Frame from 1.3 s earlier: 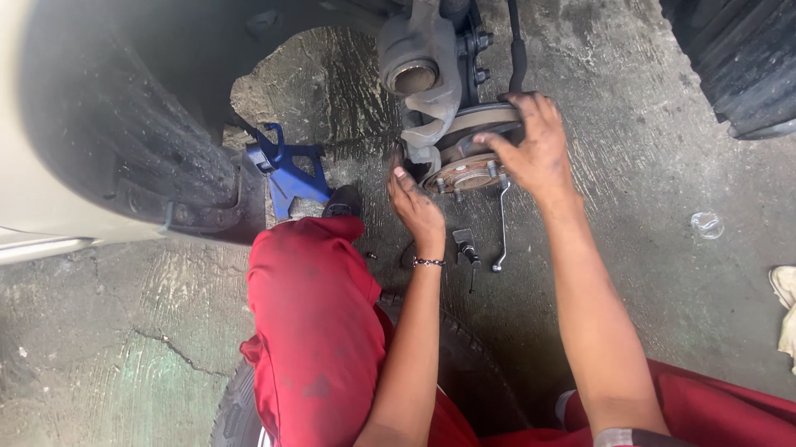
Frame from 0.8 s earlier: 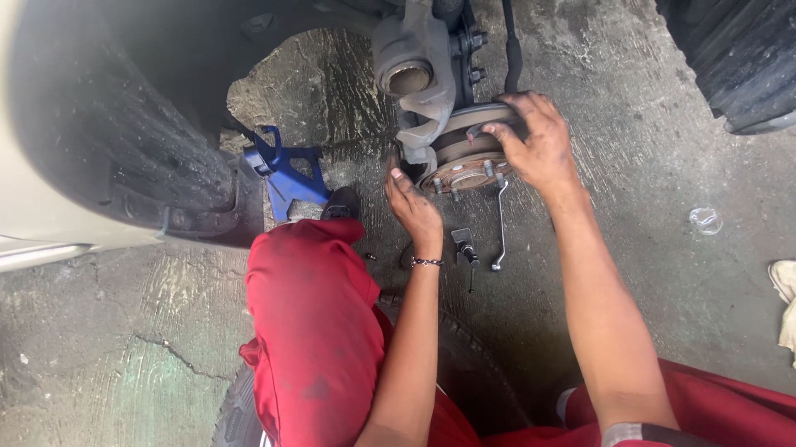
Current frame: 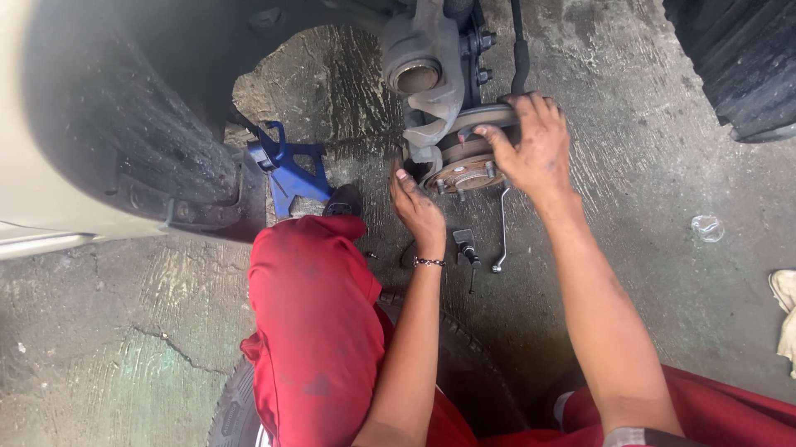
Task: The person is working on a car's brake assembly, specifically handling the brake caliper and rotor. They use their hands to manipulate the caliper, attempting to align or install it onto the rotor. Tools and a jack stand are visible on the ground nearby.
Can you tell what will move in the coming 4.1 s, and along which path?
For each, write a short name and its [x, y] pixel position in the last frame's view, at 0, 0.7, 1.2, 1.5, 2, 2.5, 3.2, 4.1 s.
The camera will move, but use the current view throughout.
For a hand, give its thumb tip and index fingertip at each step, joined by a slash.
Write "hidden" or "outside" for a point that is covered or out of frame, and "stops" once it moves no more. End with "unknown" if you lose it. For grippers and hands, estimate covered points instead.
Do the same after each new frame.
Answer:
rusty brake rotor with wheel studs: [470, 150] [465, 153] [466, 154] [469, 154] [473, 152] [475, 150] [478, 147] [488, 153]
left hand: [401, 172]/[399, 158] [404, 169]/[403, 146] [404, 169]/[405, 147] [406, 171]/[406, 148] [405, 173]/[407, 150] [412, 171]/[410, 146] [417, 174]/[407, 156] [456, 168]/[407, 155]
right hand: [474, 135]/[511, 105] [471, 137]/[510, 106] [478, 136]/[505, 105] [489, 132]/[509, 104] [500, 134]/[516, 101] [502, 137]/[530, 107] [500, 133]/[536, 100] [502, 141]/[541, 105]

